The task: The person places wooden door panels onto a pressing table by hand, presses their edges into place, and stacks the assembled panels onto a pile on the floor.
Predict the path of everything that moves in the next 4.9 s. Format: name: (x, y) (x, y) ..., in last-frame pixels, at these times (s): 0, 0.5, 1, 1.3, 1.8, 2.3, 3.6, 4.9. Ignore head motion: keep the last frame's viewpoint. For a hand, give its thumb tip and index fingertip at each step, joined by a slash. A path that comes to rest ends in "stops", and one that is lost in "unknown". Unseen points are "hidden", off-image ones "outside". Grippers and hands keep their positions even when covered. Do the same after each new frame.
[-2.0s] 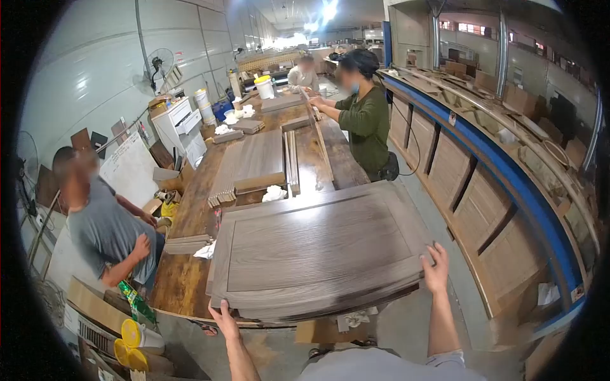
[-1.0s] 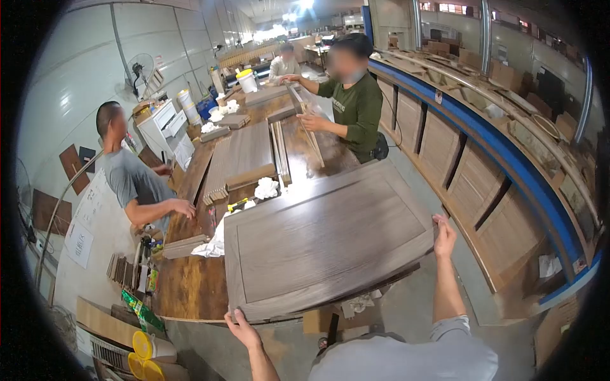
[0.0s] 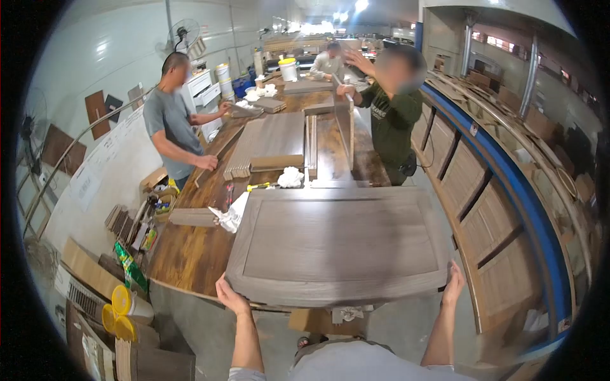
bundle of gray-brown door panels: (335, 242) (343, 242) (344, 248) (344, 254) (343, 254) (337, 263) stops
left hand: (221, 279)/(227, 272) (217, 279)/(228, 270) (210, 275)/(222, 269) (207, 274)/(220, 267) (204, 272)/(213, 268) (199, 272)/(208, 266) (195, 275)/(207, 268) (219, 292)/(211, 292)
right hand: (455, 267)/(452, 259) (452, 265)/(450, 260) (448, 288)/(445, 281) (453, 284)/(445, 277) (446, 293)/(437, 291) (439, 301)/(433, 292) stops

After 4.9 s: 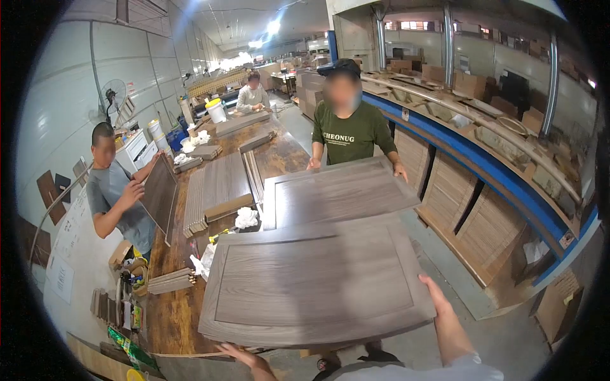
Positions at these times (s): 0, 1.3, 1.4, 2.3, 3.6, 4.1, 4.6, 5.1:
bundle of gray-brown door panels: (313, 284) (284, 380) outside outside outside stops
left hand: (222, 344)/(214, 347) outside unknown
right hand: (422, 277)/(417, 272) outside/(364, 380) outside outside outside outside outside (448, 349)/(444, 347)

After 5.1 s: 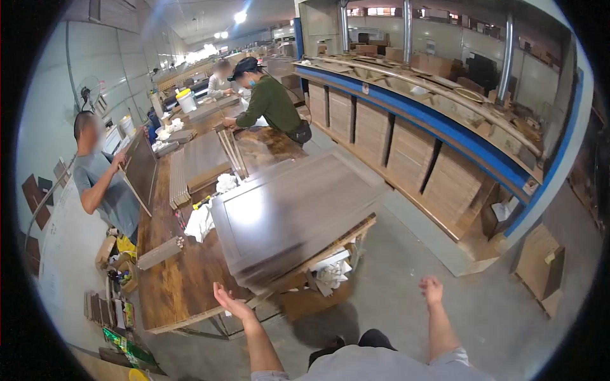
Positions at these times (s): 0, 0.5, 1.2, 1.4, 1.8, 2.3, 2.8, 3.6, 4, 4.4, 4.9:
bundle of gray-brown door panels: (294, 211) (296, 209) (292, 214) (293, 215) (293, 239) (292, 247) (286, 288) outside outside outside outside
left hand: (218, 293)/(219, 283) (224, 269)/(227, 261) (226, 269)/(230, 269) (229, 269)/(231, 268) (200, 276)/(193, 286) (310, 275)/(285, 289) (298, 351)/(280, 349) unknown
right hand: (428, 278)/(423, 277) (386, 176)/(380, 177) (376, 176)/(375, 179) (376, 181)/(375, 186) (389, 227)/(384, 227) (380, 234)/(372, 241) (394, 255)/(382, 243) outside outside outside outside

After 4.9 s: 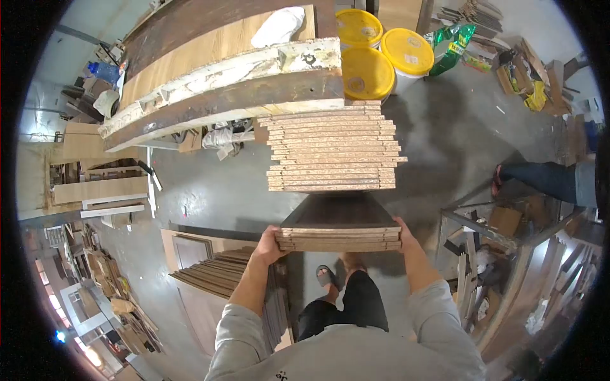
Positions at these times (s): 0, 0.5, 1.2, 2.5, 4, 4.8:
bundle of gray-brown door panels: (339, 227) (340, 184) stops
bundle of gray-brown door panels: (486, 356) (486, 356) (486, 356) (472, 351) (413, 369) (373, 355)
left hand: (277, 226)/(290, 227) (298, 236)/(302, 226) (365, 338)/(362, 335) (470, 378)/(471, 369) outside outside
right hand: (396, 215)/(385, 221) (413, 283)/(411, 277) (343, 363)/(342, 361) outside outside outside/(406, 380)

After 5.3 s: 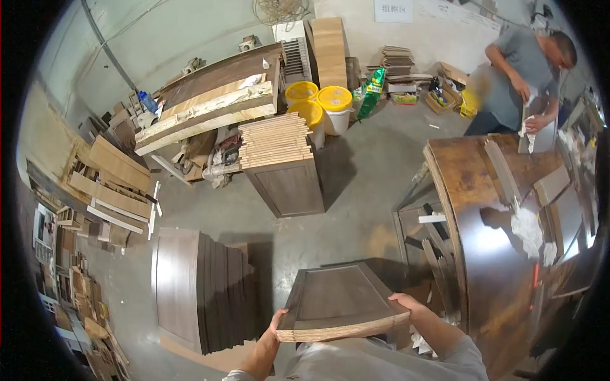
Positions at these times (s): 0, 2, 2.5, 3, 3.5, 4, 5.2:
bundle of gray-brown door panels: (339, 301) hidden hidden hidden hidden hidden (251, 144)
left hand: (286, 308)/(299, 311) (308, 184)/(311, 190) (415, 301)/(417, 300) (386, 313)/(400, 305) (349, 303)/(352, 301) (328, 340)/(326, 341) (244, 165)/(252, 165)
right hand: (389, 297)/(386, 299) (359, 269)/(357, 270) (414, 289)/(409, 277) (435, 307)/(429, 289) (425, 326)/(424, 316) (422, 321)/(421, 311) (268, 157)/(260, 161)

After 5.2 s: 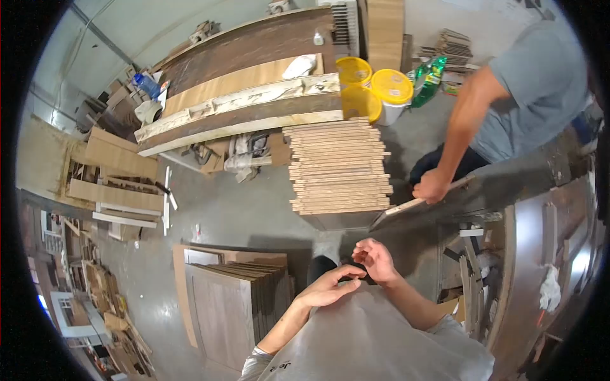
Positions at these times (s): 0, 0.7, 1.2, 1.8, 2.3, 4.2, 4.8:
single gray-brown door panel: (434, 202) (434, 202) (434, 202) (386, 206) (362, 258) (167, 62) (193, 49)
left hand: (358, 280)/(363, 272) (272, 139)/(276, 141) (323, 166)/(328, 159) unknown
right hand: (372, 241)/(359, 243) (337, 210)/(329, 207) (342, 227)/(341, 223) (371, 214)/(371, 217) (345, 261)/(346, 266) (221, 83)/(235, 76) (252, 44)/(260, 45)

